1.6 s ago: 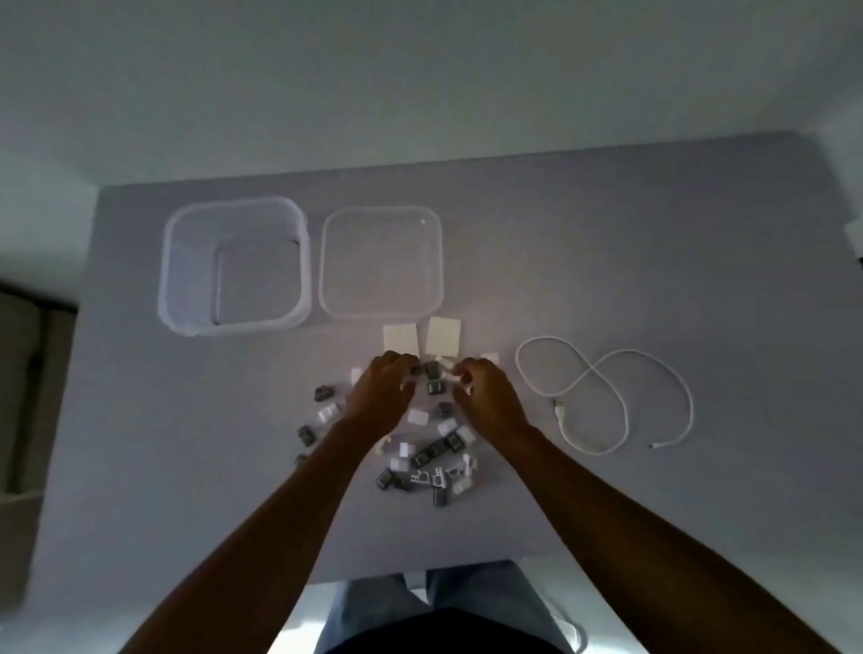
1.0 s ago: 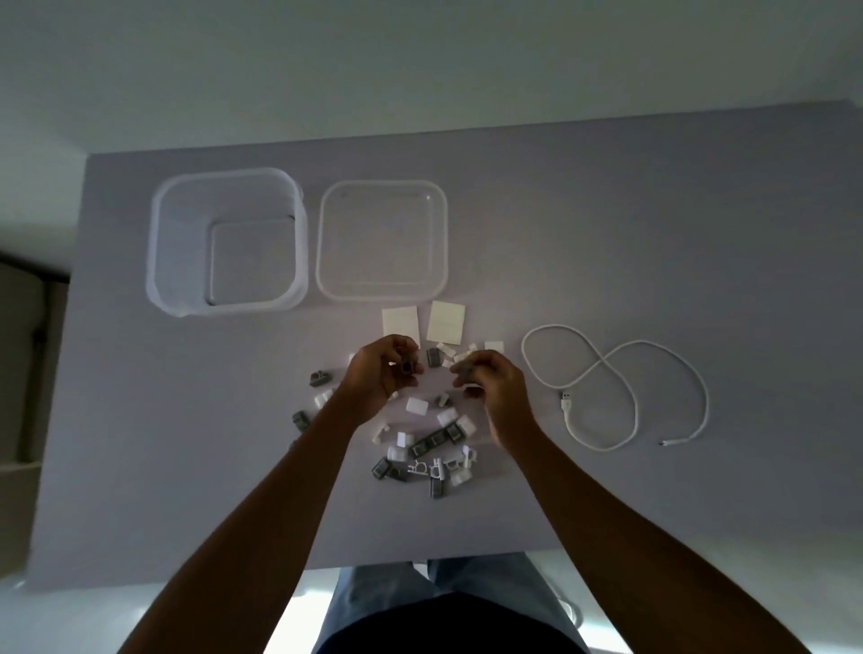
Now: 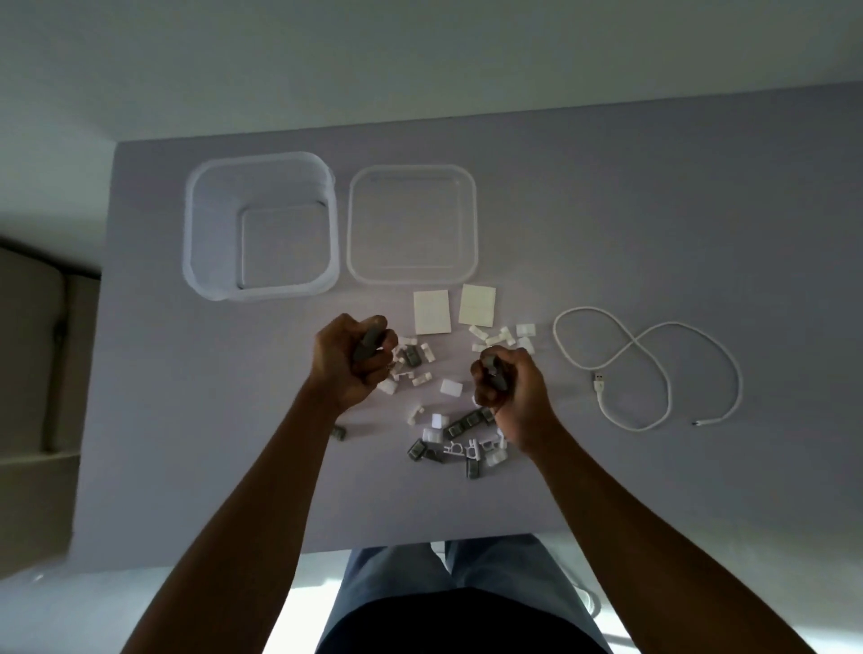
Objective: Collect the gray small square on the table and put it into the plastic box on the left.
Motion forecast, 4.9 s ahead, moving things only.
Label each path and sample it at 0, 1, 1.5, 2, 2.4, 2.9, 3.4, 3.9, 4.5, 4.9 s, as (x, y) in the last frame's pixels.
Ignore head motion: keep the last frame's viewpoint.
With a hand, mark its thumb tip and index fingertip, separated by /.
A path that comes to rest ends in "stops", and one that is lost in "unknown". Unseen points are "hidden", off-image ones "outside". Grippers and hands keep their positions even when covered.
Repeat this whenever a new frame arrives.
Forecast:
bunch of gray square pieces: (368, 344) (322, 351) (303, 353) hidden hidden hidden (317, 412) (296, 423) (333, 435) (328, 395)
bunch of gray square pieces: (498, 373) (414, 354) (432, 375) (385, 364) (418, 402) (424, 454) (419, 444) (423, 440) (486, 431) (460, 430)
left hand: (372, 334)/(376, 338) (362, 352)/(340, 347) (316, 347)/(319, 359) (327, 371)/(325, 389) (352, 394)/(334, 400) (360, 413)/(333, 405) (334, 400)/(331, 410) (329, 402)/(310, 421) (336, 436)/(331, 422) (337, 392)/(325, 396)
right hand: (494, 355)/(486, 367) (405, 355)/(417, 359) (423, 340)/(416, 368) (375, 368)/(385, 359) (411, 376)/(399, 385) (411, 452)/(420, 437) (402, 445)/(415, 429) (425, 423)/(401, 432) (461, 432)/(465, 425) (452, 427)/(455, 416)

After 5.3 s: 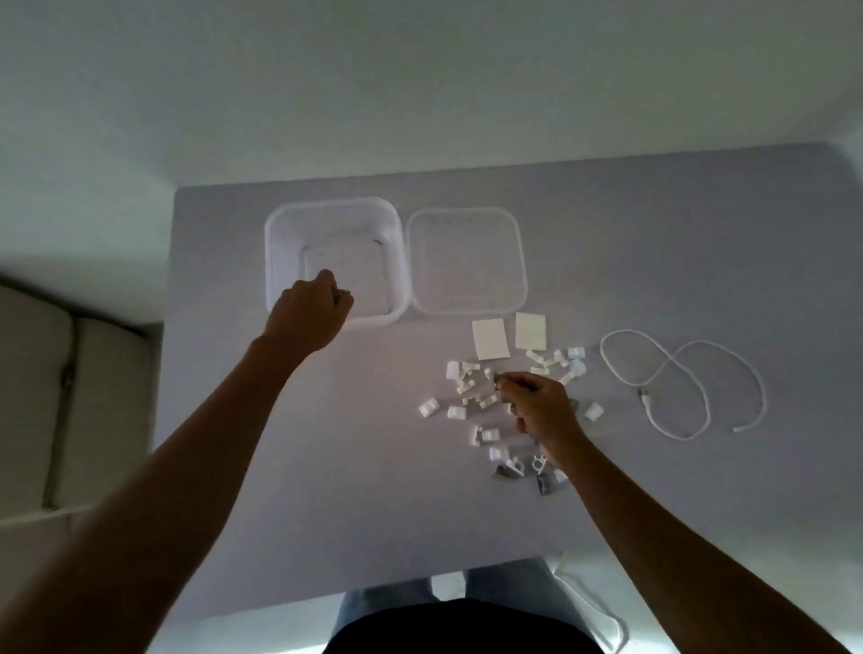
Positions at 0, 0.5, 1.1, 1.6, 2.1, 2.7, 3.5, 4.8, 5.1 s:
clear plastic box: (338, 263) (338, 263) (338, 263) (351, 284) (357, 313) stops
bunch of gray square pieces: (337, 294) (334, 327) (330, 358) stops
bunch of gray square pieces: (503, 386) (390, 280) (326, 292) (337, 323) (349, 359) stops
small bunch of gray square pieces: hidden hidden hidden hidden hidden hidden (538, 424) (502, 403) (484, 392)
small bunch of gray square pieces: hidden hidden hidden hidden hidden hidden (575, 406) (541, 473) (509, 473)
left hand: (343, 291)/(327, 298) (314, 316)/(308, 319) (272, 282)/(264, 281) (284, 317)/(291, 317) (298, 342)/(284, 335) (503, 411)/(507, 394) (531, 418)/(551, 414) (503, 388)/(519, 408) (497, 370)/(489, 399)
right hand: (498, 381)/(495, 379) (379, 263)/(374, 269) (318, 282)/(325, 291) (302, 346)/(308, 316) (343, 348)/(331, 318) (579, 408)/(570, 391) (577, 405)/(572, 404) (529, 476)/(534, 459) (502, 473)/(504, 450)

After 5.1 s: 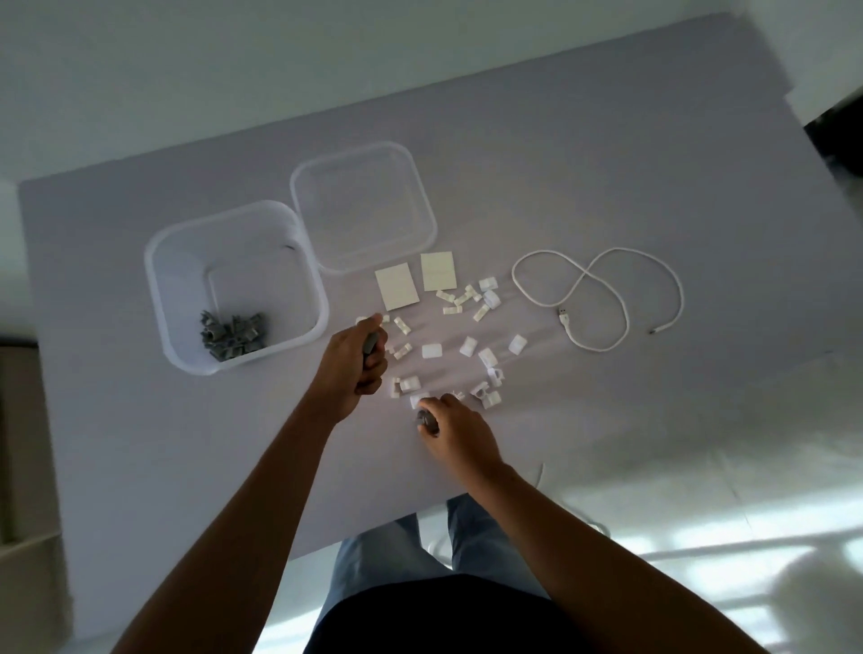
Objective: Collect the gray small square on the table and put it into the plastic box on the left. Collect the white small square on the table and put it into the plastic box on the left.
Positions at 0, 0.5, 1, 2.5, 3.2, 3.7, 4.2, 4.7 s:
small bunch of gray square pieces: (369, 345) (268, 329) hidden hidden hidden hidden hidden hidden
small bunch of gray square pieces: (427, 421) (419, 408) (280, 290) hidden hidden hidden hidden hidden
left hand: (381, 319)/(374, 351) (272, 300)/(268, 332) (226, 330)/(227, 335) (175, 309)/(147, 302) (348, 376)/(355, 359) (350, 362)/(365, 359) (384, 385)/(378, 365) (364, 353)/(371, 344)
right hand: (420, 421)/(421, 399) (414, 401)/(417, 399) (258, 299)/(265, 297) (257, 317)/(238, 295) (433, 357)/(424, 351) (419, 377)/(404, 362) (412, 391)/(407, 361) (421, 388)/(416, 368)

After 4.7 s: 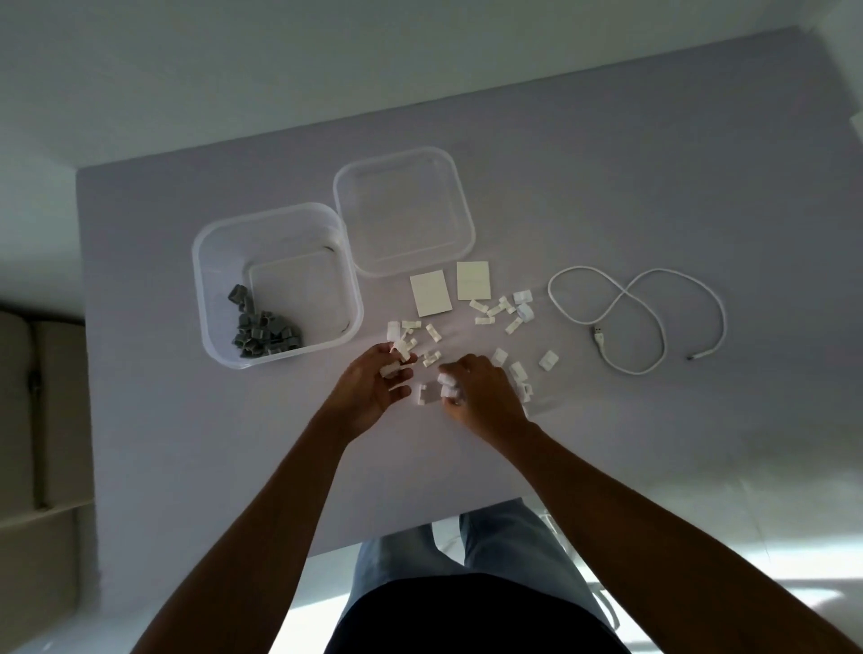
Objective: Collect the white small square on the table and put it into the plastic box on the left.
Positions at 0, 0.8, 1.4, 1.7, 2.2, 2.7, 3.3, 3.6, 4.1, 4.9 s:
bunch of white square pieces: (391, 368) (412, 365) (455, 349) (476, 340) (508, 328) (463, 329) (407, 330) (285, 291) (179, 289) (261, 285)
bunch of white square pieces: (448, 386) (468, 363) (595, 362) (556, 361) (558, 357) (526, 358) (515, 337) (426, 309) (304, 271) (329, 331)
left hand: (398, 358)/(405, 350) (418, 341)/(415, 359) (487, 335)/(491, 343) (528, 349)/(501, 340) (494, 326)/(496, 334) (407, 326)/(396, 326) (419, 324)/(416, 331) (310, 273)/(302, 284) (216, 281)/(207, 296) (266, 272)/(275, 286)
right hand: (450, 396)/(446, 376) (465, 368)/(470, 355) (593, 337)/(587, 347) (546, 366)/(562, 356) (558, 336)/(558, 351) (522, 361)/(530, 343) (491, 327)/(494, 336) (405, 289)/(393, 289) (269, 248)/(267, 273) (336, 334)/(315, 318)

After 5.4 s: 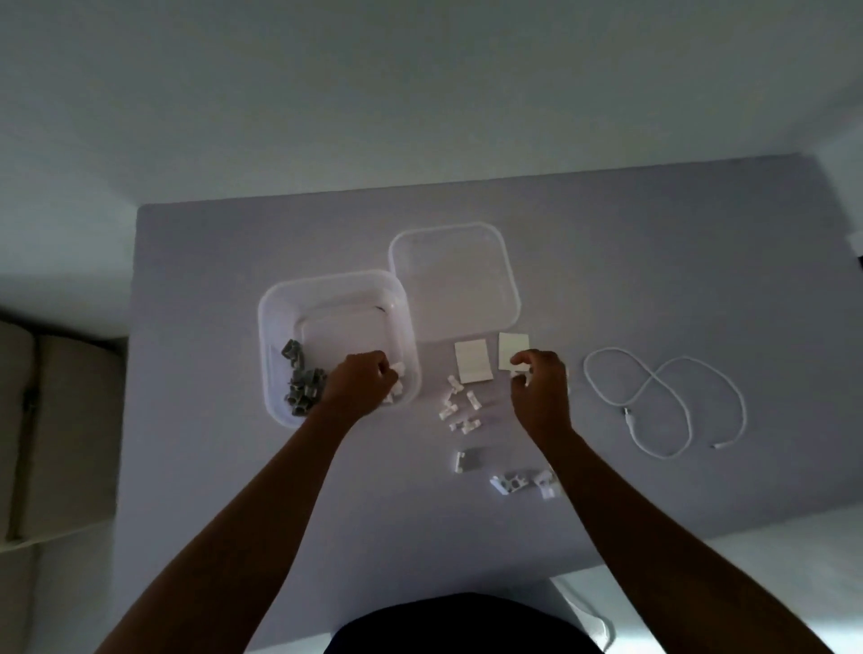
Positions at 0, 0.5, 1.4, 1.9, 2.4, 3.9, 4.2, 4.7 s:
small bunch of white square pieces: (508, 483) (508, 483) (510, 483) (513, 483) (516, 483) (493, 406) (374, 358) (345, 350)
small bunch of white square pieces: (559, 386) (568, 389) (615, 433) (620, 475) (568, 479) (549, 449) (430, 390) (365, 391)
left hand: (393, 369)/(384, 373) (422, 359)/(407, 350) (520, 501)/(524, 470) (534, 499)/(525, 474) (519, 489)/(520, 468) (501, 405)/(498, 424) (373, 355)/(372, 377) (349, 351)/(344, 362)
right hand: (526, 382)/(521, 363) (558, 411)/(561, 384) (598, 427)/(602, 422) (593, 447)/(587, 464) (548, 475)/(557, 465) (539, 444)/(536, 450) (425, 388)/(430, 386) (374, 398)/(376, 388)

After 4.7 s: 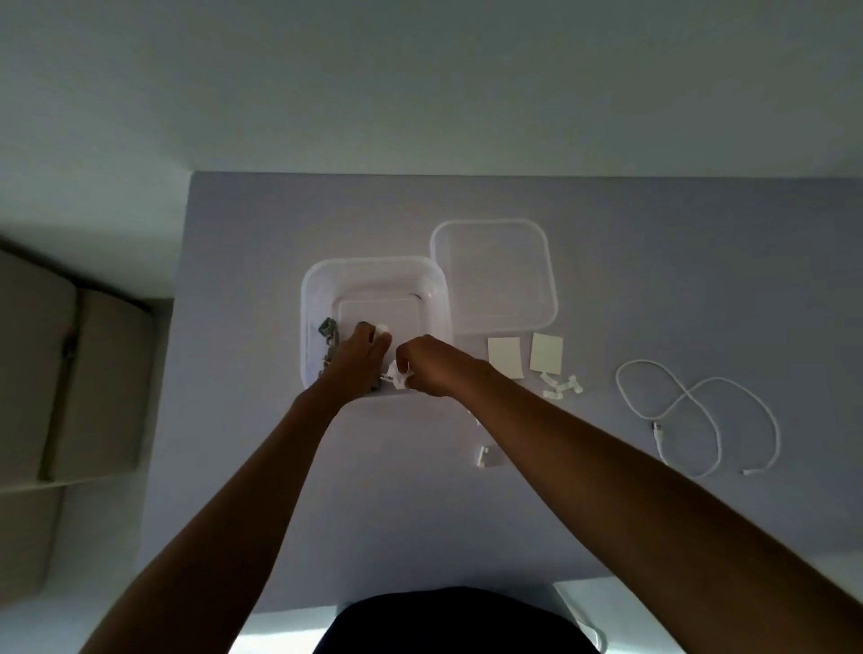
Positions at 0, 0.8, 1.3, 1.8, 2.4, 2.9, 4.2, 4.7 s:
bunch of narrow white pieces: (487, 400) (487, 400) (498, 407) (498, 406) hidden hidden (499, 404) (517, 401)
bunch of narrow white pieces: (560, 386) (559, 386) (538, 399) (526, 413) (521, 415) (504, 420) (586, 453) (597, 454)
left hand: (386, 333)/(379, 344) (438, 358)/(428, 349) (518, 442)/(492, 376) (499, 425)/(501, 403) (483, 412)/(491, 401) (490, 449)/(467, 444) (517, 409)/(497, 398) (528, 396)/(529, 411)
right hand: (405, 382)/(407, 372) (560, 399)/(576, 374) (545, 409)/(538, 392) (533, 417)/(528, 401) (528, 422)/(524, 396) (516, 426)/(515, 425) (582, 458)/(586, 452) (593, 443)/(596, 453)

